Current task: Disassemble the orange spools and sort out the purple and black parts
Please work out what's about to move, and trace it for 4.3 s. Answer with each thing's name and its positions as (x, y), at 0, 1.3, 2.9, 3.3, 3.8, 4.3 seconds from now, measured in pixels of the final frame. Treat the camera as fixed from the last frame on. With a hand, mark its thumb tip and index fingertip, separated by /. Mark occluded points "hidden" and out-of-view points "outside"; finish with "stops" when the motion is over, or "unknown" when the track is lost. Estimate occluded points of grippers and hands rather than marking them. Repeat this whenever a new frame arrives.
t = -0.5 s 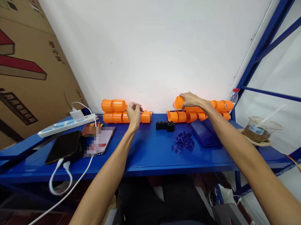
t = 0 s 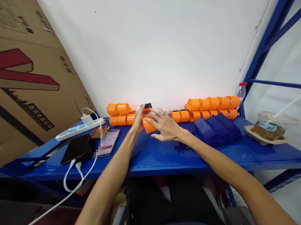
black tube: hidden hidden (168, 110) (167, 122) hidden hidden
right hand: (153, 129)/(144, 120) (182, 107)/(183, 111) (170, 109)/(172, 110) (166, 125)/(166, 125) (167, 125)/(168, 125) (169, 125)/(168, 125)

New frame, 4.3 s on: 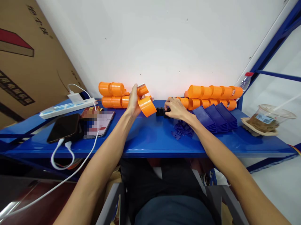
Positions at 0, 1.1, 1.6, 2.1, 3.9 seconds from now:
orange spool: (146, 105) (151, 99) (131, 84) (126, 86) (127, 90)
orange spool: (195, 91) (195, 91) (195, 91) (195, 91) (182, 85)
left hand: (136, 81)/(142, 89) (136, 80)/(147, 90) (167, 108)/(163, 111) (165, 108)/(162, 110) (154, 91)/(153, 97)
right hand: (167, 112)/(166, 111) (156, 109)/(149, 95) (132, 88)/(134, 83) (128, 91)/(129, 84) (184, 93)/(181, 81)

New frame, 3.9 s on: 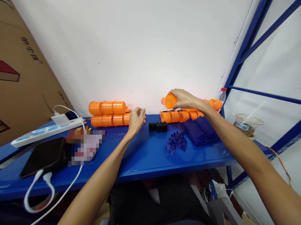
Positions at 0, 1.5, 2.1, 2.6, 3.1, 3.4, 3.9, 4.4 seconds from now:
orange spool: (170, 101) (132, 128) (138, 126) (141, 129) (151, 137) (151, 137) (136, 119) (135, 118)
black tube: hidden (139, 107) (138, 107) (143, 109) (155, 115) (157, 112) (156, 120) (153, 124)
small purple clip: hidden (163, 109) (178, 137) hidden hidden hidden hidden hidden
left hand: (145, 108)/(144, 114) (137, 105)/(141, 108) (134, 104)/(138, 107) (140, 105)/(144, 109) (154, 110)/(153, 118) (153, 109)/(153, 118) (122, 99)/(126, 105) (121, 99)/(125, 106)
right hand: (173, 108)/(169, 98) (160, 110)/(159, 113) (180, 140)/(180, 137) (168, 121)/(167, 120) (155, 117)/(158, 116) (160, 112)/(162, 113) (159, 117)/(159, 116) (154, 127)/(153, 128)

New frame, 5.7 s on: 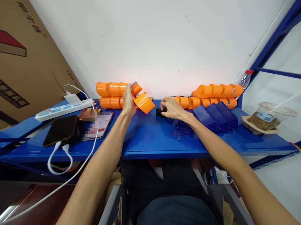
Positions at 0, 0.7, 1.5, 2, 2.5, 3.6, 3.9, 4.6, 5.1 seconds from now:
orange spool: (143, 102) (148, 99) (136, 85) (134, 88) stops
orange spool: (174, 103) (174, 103) (174, 103) (174, 103) (174, 103) (148, 112) (153, 117) (137, 113) (143, 109)
black tube: hidden hidden hidden hidden hidden (147, 88) (156, 93) (147, 90) (145, 88)
small purple clip: hidden hidden hidden hidden hidden hidden (161, 95) (176, 90) (178, 120)
left hand: (128, 79)/(134, 88) (135, 79)/(142, 90) (171, 110)/(167, 112) (170, 110)/(167, 113) (163, 101)/(159, 107) (143, 83)/(148, 90) (153, 87)/(157, 97) (148, 86)/(152, 92) (141, 82)/(148, 89)
right hand: (164, 112)/(162, 111) (155, 108)/(146, 93) (138, 92)/(138, 83) (136, 94)/(137, 83) (162, 85)/(161, 79) (151, 115)/(144, 107) (158, 100)/(162, 97) (172, 89)/(170, 95) (175, 120)/(176, 118)

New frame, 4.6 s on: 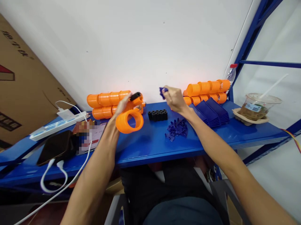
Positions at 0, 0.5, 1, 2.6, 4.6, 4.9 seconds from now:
orange spool: (129, 120) (136, 115) (137, 117) (129, 106) (134, 103) (149, 97)
black tube: (135, 96) (133, 95) (135, 96) (149, 107) hidden hidden
small purple clip: (163, 92) (169, 122) (167, 130) hidden hidden hidden
left hand: (136, 92)/(141, 98) (129, 90)/(136, 95) (132, 90)/(139, 96) (105, 91)/(121, 91) unknown
right hand: (158, 93)/(158, 98) (166, 122)/(167, 119) (168, 130)/(167, 129) (152, 103)/(152, 102) (141, 113)/(133, 99) (150, 102)/(150, 92)

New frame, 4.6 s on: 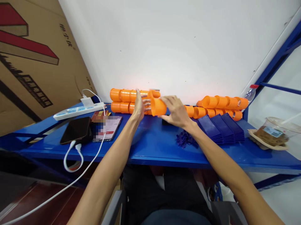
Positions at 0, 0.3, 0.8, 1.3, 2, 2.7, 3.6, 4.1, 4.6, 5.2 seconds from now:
orange spool: (158, 105) (167, 102) (162, 109) stops
orange spool: (189, 111) (189, 111) (189, 111) (189, 111) (186, 111) (159, 117) (161, 125) (148, 114) (155, 118) (156, 118)
black tube: hidden hidden hidden hidden hidden (161, 96) (169, 104) (152, 94) (157, 99) (159, 99)
small purple clip: hidden hidden hidden hidden hidden hidden (172, 106) (202, 96) (188, 135) hidden
right hand: (160, 115)/(155, 101) (166, 107)/(167, 96) (163, 114)/(163, 103) (161, 115)/(161, 104) (190, 116)/(186, 112) (160, 119)/(158, 112) (171, 107)/(171, 108) (199, 93)/(198, 97) (189, 138)/(192, 136) (189, 136)/(189, 134)

